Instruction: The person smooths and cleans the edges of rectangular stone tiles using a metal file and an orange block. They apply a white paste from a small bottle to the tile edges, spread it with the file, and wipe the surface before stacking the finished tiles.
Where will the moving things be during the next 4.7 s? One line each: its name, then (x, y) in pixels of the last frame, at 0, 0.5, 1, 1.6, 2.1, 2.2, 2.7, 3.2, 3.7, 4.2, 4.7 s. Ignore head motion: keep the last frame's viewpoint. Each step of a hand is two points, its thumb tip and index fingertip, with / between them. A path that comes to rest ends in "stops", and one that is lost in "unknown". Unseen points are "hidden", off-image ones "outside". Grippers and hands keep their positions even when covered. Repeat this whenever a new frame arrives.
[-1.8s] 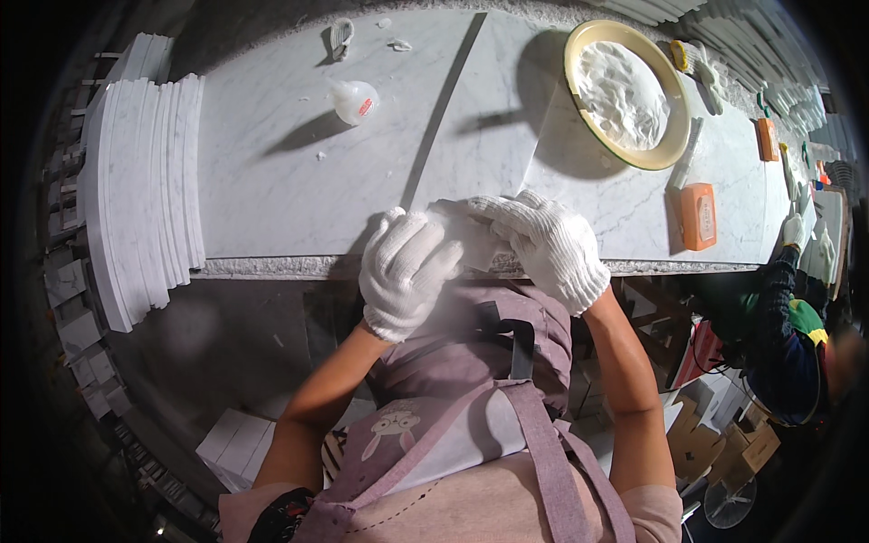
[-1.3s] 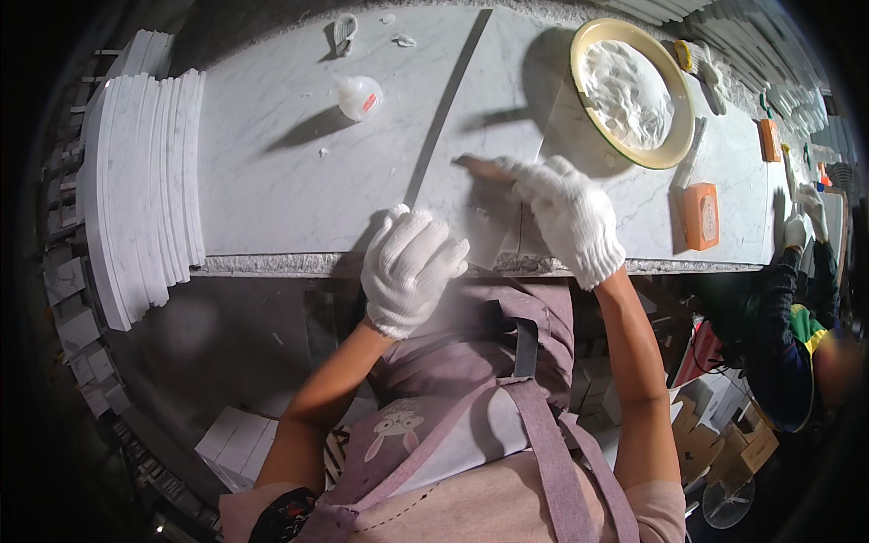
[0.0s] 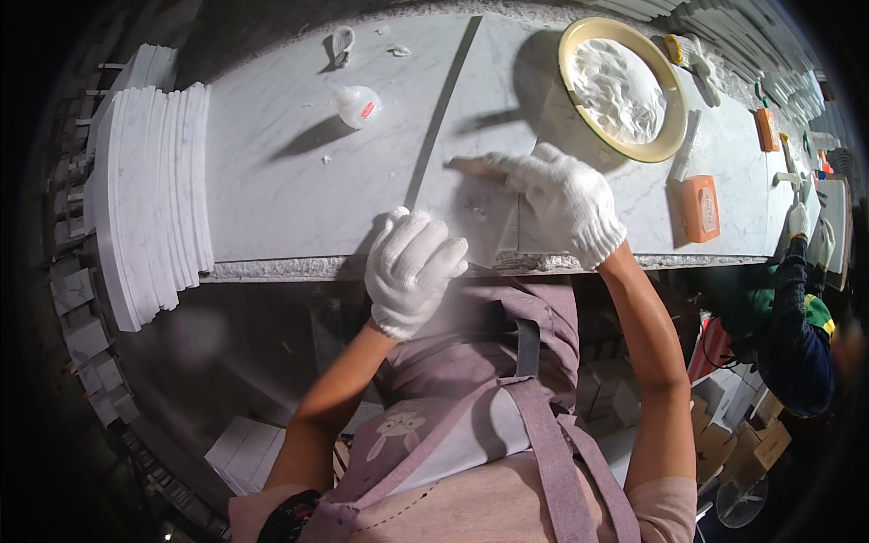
flat metal blade: (479, 167) (468, 193) (489, 168) (584, 204) (614, 225) (620, 220) (598, 221) (547, 263) (543, 259) (538, 243) (558, 252)
flat metal blade: (566, 98) (566, 98) (566, 98) (566, 98) (566, 98) (566, 98) (566, 98) (566, 98) (598, 97) (594, 259) (580, 236)
left hand: (459, 267)/(459, 247) (459, 266)/(459, 248) (458, 266)/(459, 248) (509, 310)/(510, 269) (498, 262)/(494, 210) (488, 228)/(469, 171) (535, 322)/(529, 280) (511, 273)/(510, 273) (529, 288)/(528, 280) (529, 277)/(523, 255) (543, 274)/(540, 265)
right hand: (522, 194)/(488, 168) (518, 207)/(492, 175) (526, 202)/(497, 164) (602, 240)/(597, 202) (616, 261)/(625, 234) (620, 259)/(629, 233) (595, 272)/(606, 236) (577, 273)/(576, 223) (622, 103)/(619, 74) (587, 311)/(591, 284) (598, 266)/(599, 232)

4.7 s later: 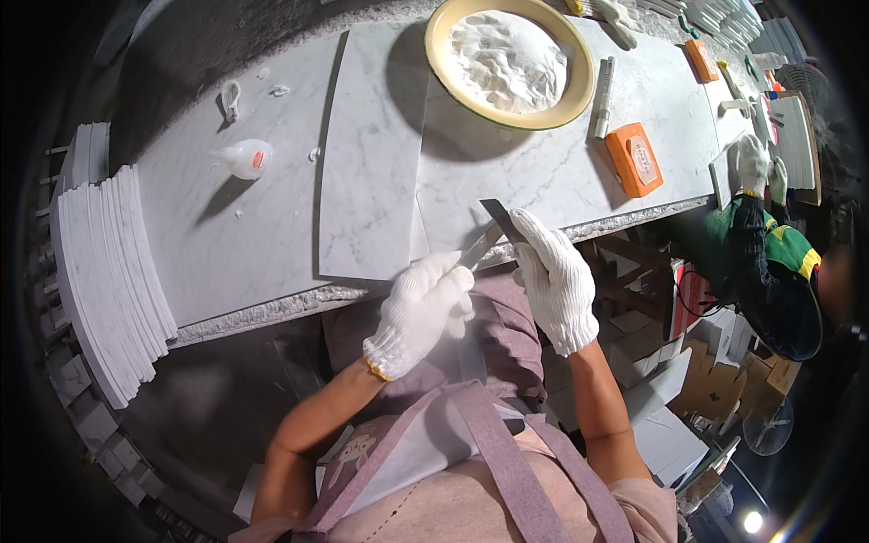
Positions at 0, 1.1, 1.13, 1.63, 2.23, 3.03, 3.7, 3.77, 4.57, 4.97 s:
flat metal blade: (481, 246) (487, 227) (487, 227) (490, 226) (492, 225) (488, 225) (482, 230) (484, 226) (483, 229) (491, 223)
flat metal blade: (504, 223) (477, 253) (473, 254) (481, 246) (487, 243) (488, 238) (507, 220) (500, 224) (511, 219) (479, 241)
right hand: (527, 250)/(519, 215) (505, 275)/(489, 237) (499, 281)/(479, 246) (510, 274)/(496, 234) (516, 276)/(500, 240) (508, 263)/(499, 227) (513, 259)/(505, 220) (514, 261)/(503, 223) (515, 259)/(501, 223) (506, 264)/(488, 227)

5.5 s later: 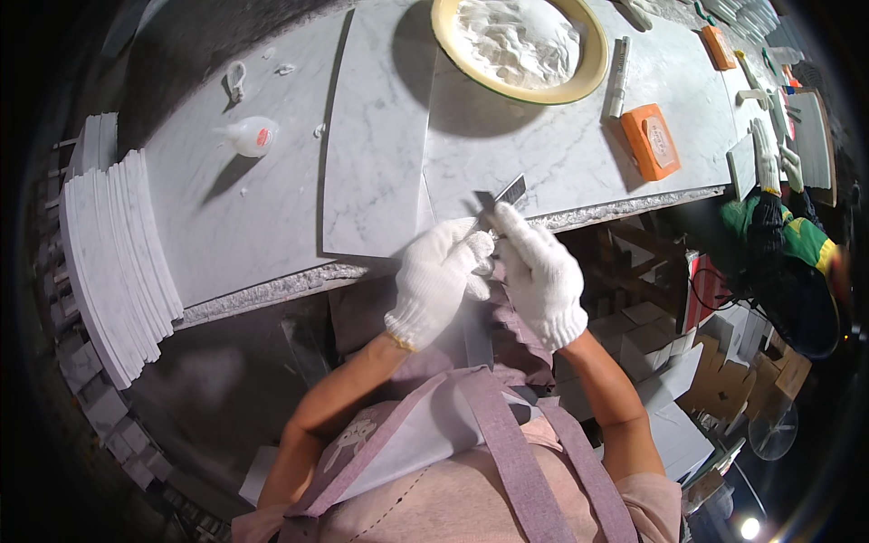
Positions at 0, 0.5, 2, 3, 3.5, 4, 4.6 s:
flat metal blade: (504, 201) (499, 207) (509, 208) (503, 213) (437, 152) (469, 155) (483, 179)
flat metal blade: (490, 210) (528, 188) (500, 231) (541, 208) (553, 211) (553, 197) (562, 192)
left hand: (481, 236)/(483, 228) (482, 235)/(482, 230) (472, 238)/(483, 224) (464, 237)/(473, 224) (462, 236)/(463, 211) (442, 196)/(434, 174) (460, 212)/(457, 189)
right hand: (511, 241)/(509, 201) (530, 229)/(521, 188) (533, 253)/(520, 217) (539, 256)/(540, 212) (556, 241)/(566, 203) (558, 234)/(572, 192) (561, 230)/(585, 194)

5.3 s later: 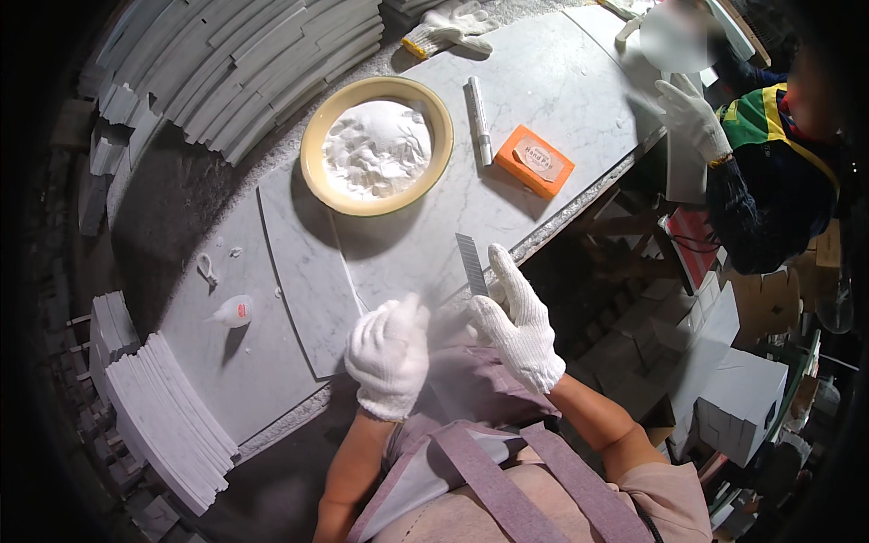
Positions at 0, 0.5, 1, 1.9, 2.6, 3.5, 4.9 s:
flat metal blade: (437, 292) (468, 306) (463, 302) (479, 278) (433, 297) (419, 320) (411, 318)
flat metal blade: (472, 266) (437, 284) (421, 297) (415, 293) (416, 307) (418, 301) (418, 295)
left hand: (421, 317)/(413, 301) (436, 331)/(439, 317) (427, 328)/(430, 324) (429, 330)/(428, 308) (421, 342)/(396, 313) (416, 337)/(389, 313) (414, 336)/(387, 313)
right hand: (477, 302)/(498, 250) (454, 323)/(459, 276) (441, 339)/(432, 319) (484, 306)/(478, 281) (456, 316)/(429, 280) (449, 334)/(420, 312) (445, 326)/(415, 300)

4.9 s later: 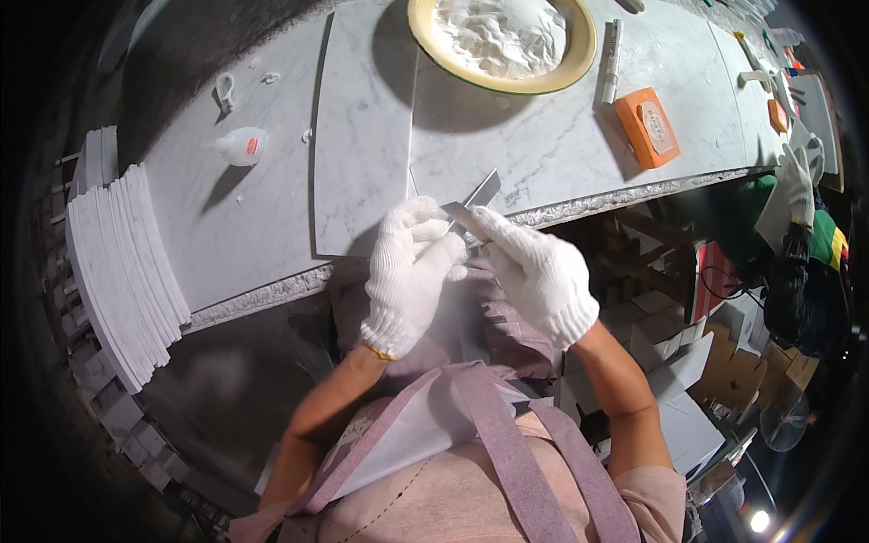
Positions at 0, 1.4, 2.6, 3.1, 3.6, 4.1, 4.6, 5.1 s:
flat metal blade: (466, 220) (472, 217) (505, 194) (500, 195) (493, 210) (500, 204) (508, 196) (492, 218)
left hand: (456, 242)/(429, 205) (454, 237)/(429, 204) (455, 250)/(474, 233) (455, 250)/(473, 234) (451, 244)/(469, 228) stops
right hand: (500, 244)/(478, 202) (503, 245)/(487, 205) (521, 227)/(497, 196) (528, 222)/(509, 190) (523, 237)/(496, 203) (518, 239)/(504, 202) (526, 229)/(513, 190) (526, 223)/(499, 194)

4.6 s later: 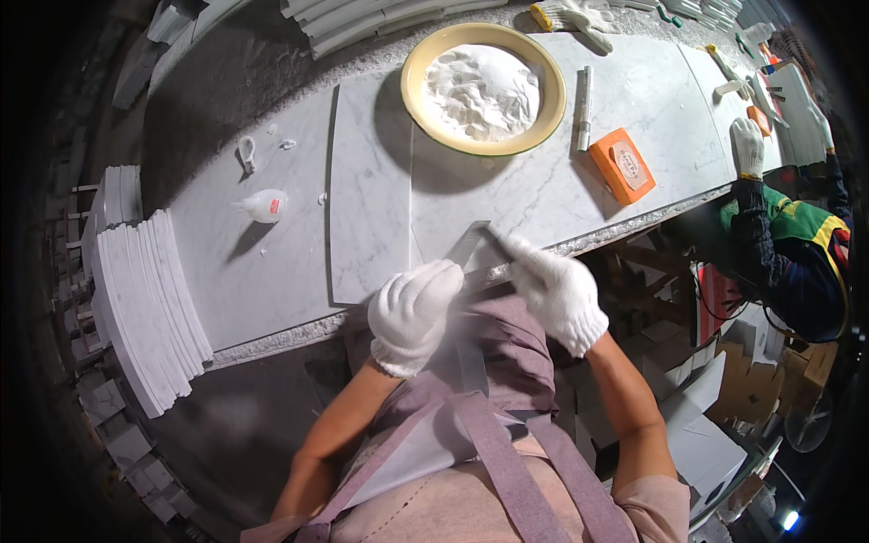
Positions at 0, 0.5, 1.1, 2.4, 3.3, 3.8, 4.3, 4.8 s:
flat metal blade: (498, 246) (485, 266) (477, 268) (537, 120) (547, 126) stops
flat metal blade: (467, 246) (467, 246) (463, 240) hidden (409, 317) (415, 310) (427, 319) (433, 333)
rectangular white marble tile: (371, 190) (371, 190) (371, 190) (371, 190) (371, 190) (372, 189) (376, 202) (389, 214)
left hand: (445, 285)/(457, 270) (444, 289)/(462, 272) (426, 273)/(439, 254) (425, 124)/(422, 104) (384, 320)/(366, 285) (349, 304)/(335, 276) (370, 326)/(354, 298) (416, 340)/(398, 306)
right hand: (516, 273)/(502, 240) (515, 268)/(491, 245) (506, 282)/(485, 247) (550, 123)/(550, 112) (450, 328)/(447, 323) (444, 304)/(439, 283) (442, 337)/(443, 293) (454, 333)/(449, 325)

